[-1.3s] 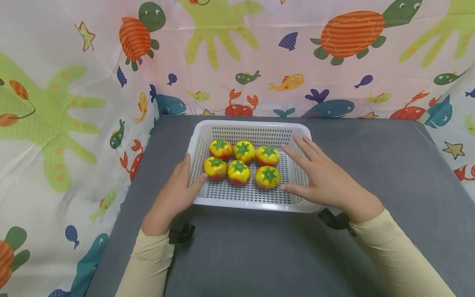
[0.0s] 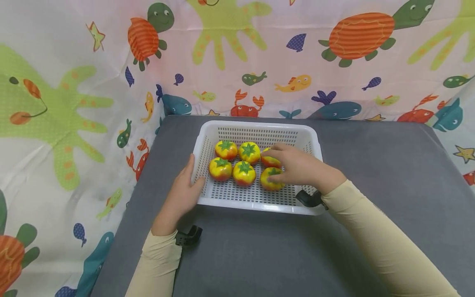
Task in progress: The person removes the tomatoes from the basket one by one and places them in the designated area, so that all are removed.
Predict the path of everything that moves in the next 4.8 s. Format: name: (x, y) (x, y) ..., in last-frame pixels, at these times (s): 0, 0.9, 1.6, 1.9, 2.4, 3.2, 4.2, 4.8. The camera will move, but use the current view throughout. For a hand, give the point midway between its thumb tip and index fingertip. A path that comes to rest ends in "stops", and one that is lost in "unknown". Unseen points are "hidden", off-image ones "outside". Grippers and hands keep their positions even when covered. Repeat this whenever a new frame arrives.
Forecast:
yellow-red toy tomato: (272, 179) (271, 179) (272, 179) (278, 172) (296, 157) (334, 138) (339, 154) (335, 158)
right hand: (266, 170) (268, 180) (269, 180) (275, 174) (292, 159) (326, 140) (332, 153) (327, 156)

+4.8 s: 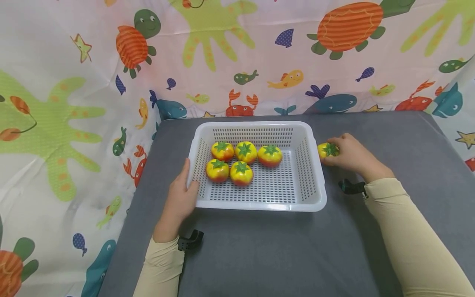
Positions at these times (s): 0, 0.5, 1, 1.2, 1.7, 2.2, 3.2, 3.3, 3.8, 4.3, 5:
right hand: (324, 151) (324, 151) (326, 147) (325, 145) (323, 133) (311, 128) (283, 130) (280, 132) (270, 140) (268, 149) (270, 154)

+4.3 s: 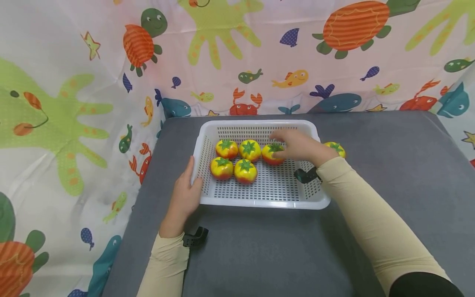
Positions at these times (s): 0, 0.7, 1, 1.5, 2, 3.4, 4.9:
yellow-red toy tomato: (273, 154) (274, 153) (274, 153) (273, 152) (274, 150) (294, 140) (329, 134)
right hand: (272, 148) (274, 153) (275, 154) (274, 153) (275, 152) (294, 143) (329, 135)

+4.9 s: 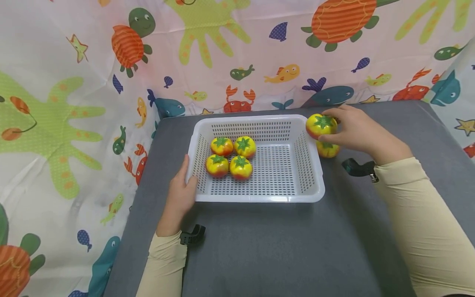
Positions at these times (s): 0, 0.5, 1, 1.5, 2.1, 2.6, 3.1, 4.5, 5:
yellow-red toy tomato: (321, 127) (339, 129) (350, 131) (354, 137) (354, 143) (355, 144) (354, 144) stops
right hand: (321, 128) (338, 129) (349, 131) (353, 137) (352, 145) (353, 145) (355, 142) (345, 130) (331, 125)

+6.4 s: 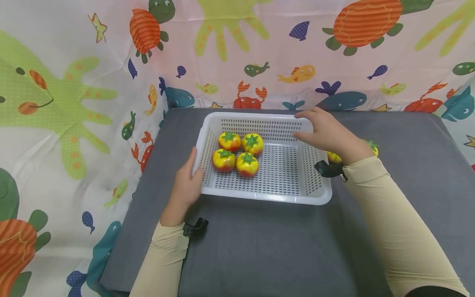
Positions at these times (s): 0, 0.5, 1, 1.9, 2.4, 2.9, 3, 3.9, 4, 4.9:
right hand: (295, 128) (277, 130) (262, 135) (253, 144) (250, 153) (247, 160) (247, 161) (247, 168) stops

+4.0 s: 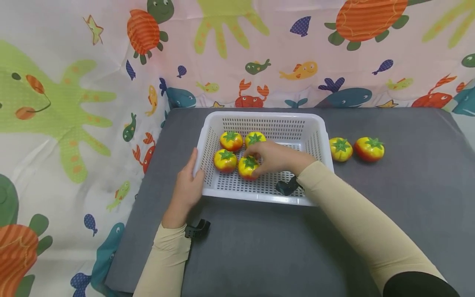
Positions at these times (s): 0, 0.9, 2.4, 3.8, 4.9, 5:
yellow-red toy tomato: (249, 167) (251, 167) (255, 162) (272, 152) (297, 146) (301, 146)
right hand: (248, 168) (250, 166) (254, 160) (272, 150) (299, 145) (302, 145)

